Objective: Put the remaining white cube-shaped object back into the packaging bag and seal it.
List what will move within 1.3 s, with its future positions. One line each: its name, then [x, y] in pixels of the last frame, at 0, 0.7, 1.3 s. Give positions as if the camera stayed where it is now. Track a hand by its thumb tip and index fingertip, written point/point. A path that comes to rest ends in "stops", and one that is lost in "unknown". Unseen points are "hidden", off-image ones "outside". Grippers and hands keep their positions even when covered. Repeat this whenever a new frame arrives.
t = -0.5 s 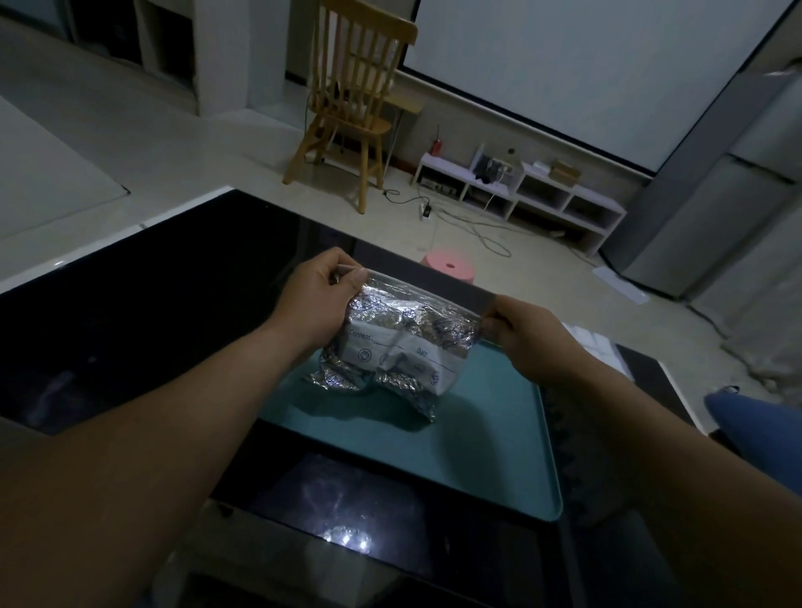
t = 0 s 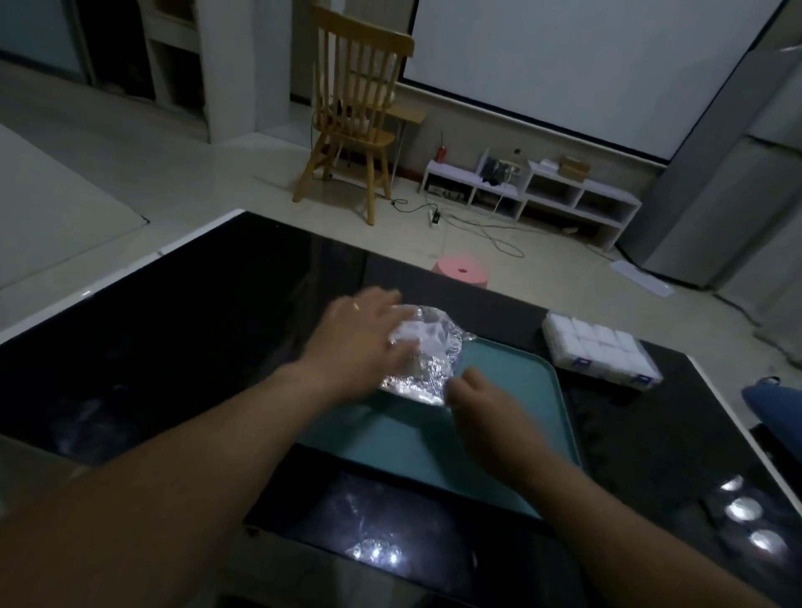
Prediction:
silver foil packaging bag: [411, 351] [403, 359] [411, 322]
left hand: [414, 335]/[411, 311] [436, 424]/[434, 345] [416, 406]/[416, 396]
right hand: [456, 414]/[454, 408] [438, 382]/[446, 345] [432, 423]/[441, 375]

